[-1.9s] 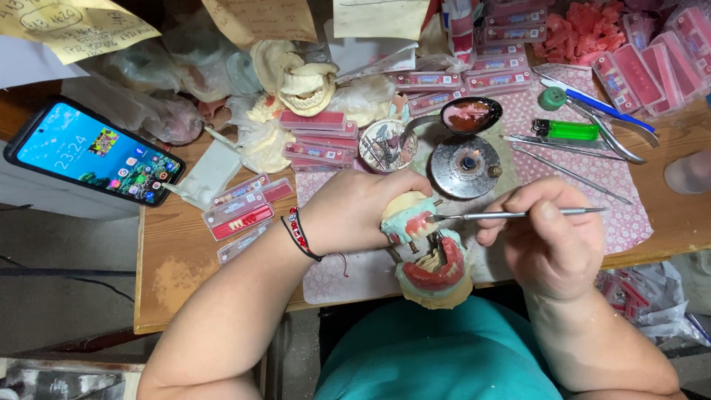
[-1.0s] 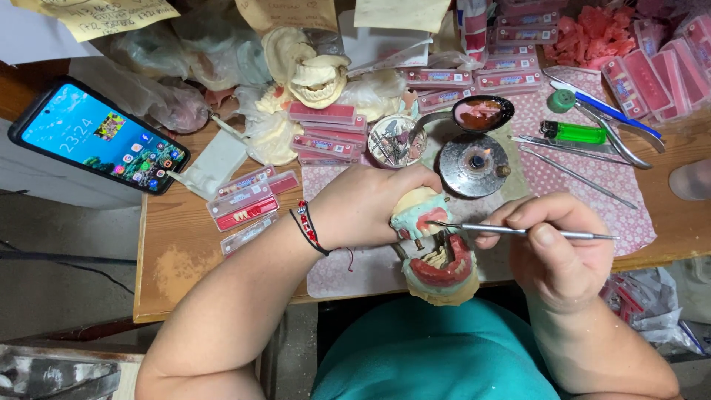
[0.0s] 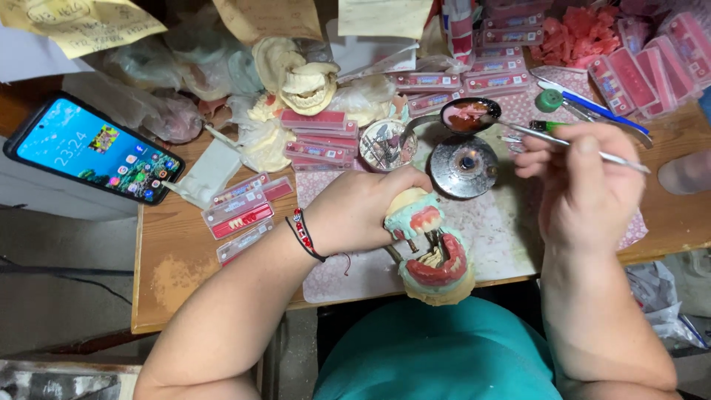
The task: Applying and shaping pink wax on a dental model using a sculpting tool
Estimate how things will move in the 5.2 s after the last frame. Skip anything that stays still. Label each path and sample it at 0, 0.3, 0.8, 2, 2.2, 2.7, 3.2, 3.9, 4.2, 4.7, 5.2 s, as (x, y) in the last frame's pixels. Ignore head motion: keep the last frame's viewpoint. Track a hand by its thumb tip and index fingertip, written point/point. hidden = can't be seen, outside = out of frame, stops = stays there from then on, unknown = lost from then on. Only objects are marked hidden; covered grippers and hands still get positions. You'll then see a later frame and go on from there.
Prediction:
metal wax sculpting tool: (572, 146) (548, 137) (560, 147) (510, 221) (513, 227) (519, 233) (513, 269) (510, 264) (513, 262) (526, 258) (548, 244)
left hand: (406, 229)/(426, 192) (408, 228)/(425, 192) (410, 228)/(427, 193) (419, 227)/(429, 191) (416, 228)/(430, 192) (423, 226)/(430, 191) (414, 229)/(428, 191) stops
right hand: (579, 137)/(560, 138) (557, 127)/(536, 127) (569, 136)/(546, 137) (526, 218)/(506, 212) (526, 227)/(506, 216) (530, 234)/(509, 222) (515, 278)/(490, 255) (515, 282)/(492, 252) (520, 277)/(494, 249) (536, 273)/(503, 248) (564, 251)/(531, 229)

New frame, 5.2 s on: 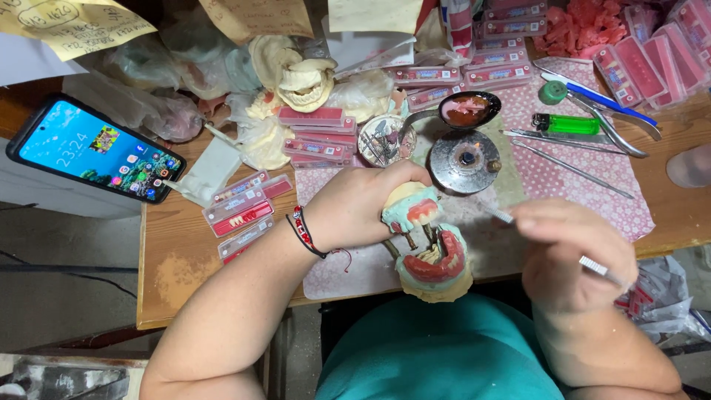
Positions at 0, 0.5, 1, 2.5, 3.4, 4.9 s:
metal wax sculpting tool: (548, 239) (555, 153) (572, 179) (550, 176) (544, 182) (539, 183)
left hand: (408, 222)/(425, 187) (403, 222)/(425, 185) (406, 222)/(422, 183) (408, 218)/(422, 180) (418, 222)/(425, 185) (403, 224)/(435, 201)
right hand: (564, 245)/(531, 224) (562, 145)/(552, 143) (589, 174)/(555, 157) (552, 179)/(547, 166) (533, 182)/(543, 164) (420, 297)/(448, 213)

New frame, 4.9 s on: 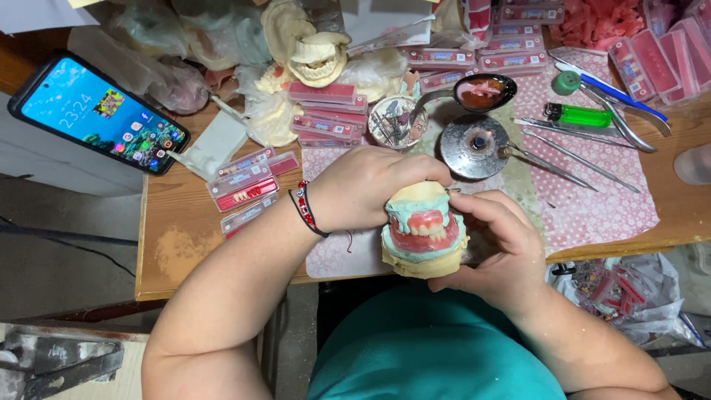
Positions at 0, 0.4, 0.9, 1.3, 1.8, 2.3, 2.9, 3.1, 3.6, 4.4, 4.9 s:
left hand: (411, 204)/(447, 180) (406, 205)/(448, 182) (406, 205)/(450, 182) (408, 204)/(451, 183) (404, 202)/(445, 179) (421, 203)/(440, 165) (422, 204)/(440, 164) (422, 203)/(440, 164) (420, 205)/(439, 166) (424, 208)/(436, 165) (419, 211)/(428, 166)
right hand: (425, 277)/(458, 194) (426, 277)/(460, 194) (428, 277)/(461, 192) (425, 279)/(461, 196) (430, 270)/(462, 194) (433, 279)/(466, 201) (438, 311)/(482, 240) (439, 312)/(482, 239) (433, 308)/(480, 234) (502, 191)/(512, 195) (485, 255)/(493, 189)

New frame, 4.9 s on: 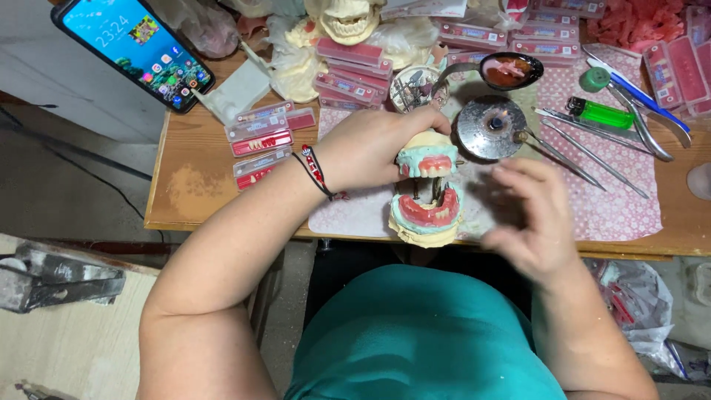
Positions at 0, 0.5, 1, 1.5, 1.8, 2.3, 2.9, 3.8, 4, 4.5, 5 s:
hinged dental model with pink wax: (425, 189) (429, 180) (432, 167) (426, 166) (424, 168) (416, 169) (415, 181) stops
left hand: (425, 178)/(440, 133) (428, 165)/(439, 132) (421, 160)/(443, 117) (424, 168)/(443, 113) (425, 172)/(442, 116) (427, 165)/(435, 124) (423, 163)/(433, 134) (420, 155)/(429, 113) (412, 164)/(424, 103) (429, 241)/(417, 203) (435, 231)/(419, 195)
right hand: (482, 227)/(501, 164) (438, 227)/(474, 154) (447, 215)/(470, 152) (445, 208)/(464, 158) (443, 209)/(464, 160) (426, 219)/(455, 176) (422, 222)/(451, 182) (429, 219)/(448, 192) (432, 220)/(449, 192) (447, 210)/(450, 199) (429, 210)/(432, 202)

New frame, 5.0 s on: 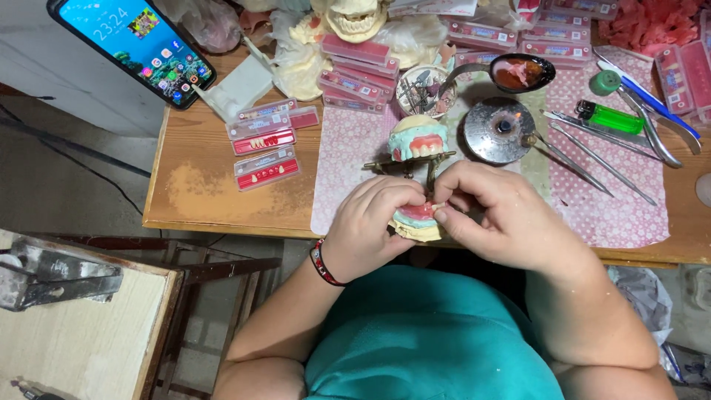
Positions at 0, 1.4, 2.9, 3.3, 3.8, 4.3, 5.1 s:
metal wax sculpting tool: (572, 166) (572, 166) (572, 166) (573, 164) (618, 163) (617, 96) (581, 195)
left hand: (440, 234)/(424, 197) (430, 227)/(425, 198) (414, 221)/(430, 198) (411, 222)/(427, 202) (429, 221)/(429, 197) stops
right hand: (435, 214)/(438, 205) (439, 220)/(435, 208) (507, 195)/(506, 190) (585, 177)/(590, 173) (583, 167)/(604, 154) (636, 89)/(614, 89) (594, 197)/(576, 189)

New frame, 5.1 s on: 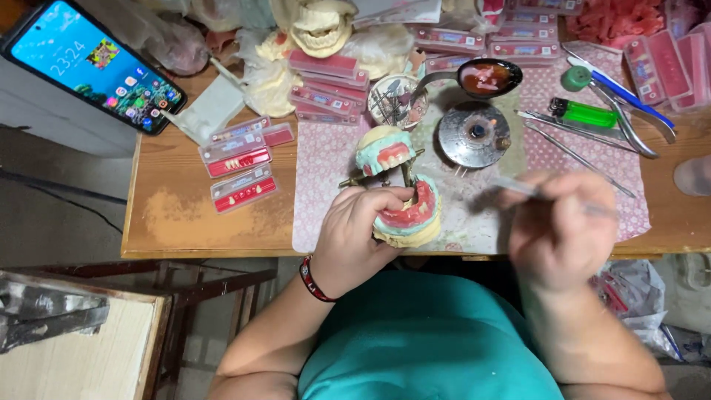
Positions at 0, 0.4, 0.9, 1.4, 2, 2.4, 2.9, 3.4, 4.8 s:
metal wax sculpting tool: (552, 199) (484, 264) (594, 130) (571, 114) (495, 257) (465, 273) (456, 280) (469, 276) (571, 145)
left hand: (411, 228)/(397, 208) (415, 227)/(398, 205) (412, 228)/(397, 207) (417, 229)/(400, 207) (407, 228)/(400, 204) (399, 231)/(399, 205) (393, 235)/(399, 208) (397, 233)/(399, 206) (397, 230)/(391, 209)
right hand: (567, 198)/(549, 191) (486, 281)/(478, 264) (610, 132)/(592, 130) (581, 104)/(562, 102) (506, 270)/(491, 251) (466, 297)/(456, 271) (456, 303)/(445, 280) (469, 296)/(453, 273) (566, 174)/(569, 147)

